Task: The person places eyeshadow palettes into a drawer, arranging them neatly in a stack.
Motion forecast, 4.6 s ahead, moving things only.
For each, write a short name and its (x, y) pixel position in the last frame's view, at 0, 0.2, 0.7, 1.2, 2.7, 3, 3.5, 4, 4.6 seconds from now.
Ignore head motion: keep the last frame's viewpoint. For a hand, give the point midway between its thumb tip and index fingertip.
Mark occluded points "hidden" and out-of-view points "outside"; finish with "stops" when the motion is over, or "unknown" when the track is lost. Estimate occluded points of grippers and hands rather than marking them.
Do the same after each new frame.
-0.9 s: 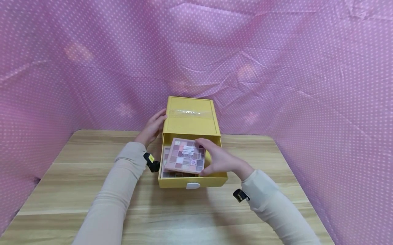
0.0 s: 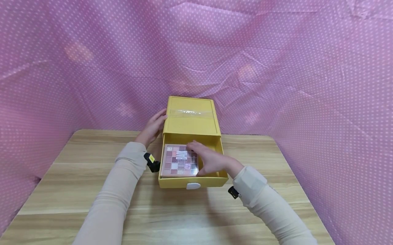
pink square eyeshadow palette with small white lettering: (180, 160) (181, 161) (181, 161) (181, 161) (181, 161) (181, 161) (180, 157) (182, 151) (182, 142)
yellow drawer with white handle: (193, 164) (193, 164) (193, 164) (193, 164) (193, 164) (194, 164) (193, 161) (194, 155) (193, 147)
right hand: (189, 161) (190, 162) (189, 159) (190, 168) (183, 196) (185, 192) (186, 186) (188, 178) (185, 164)

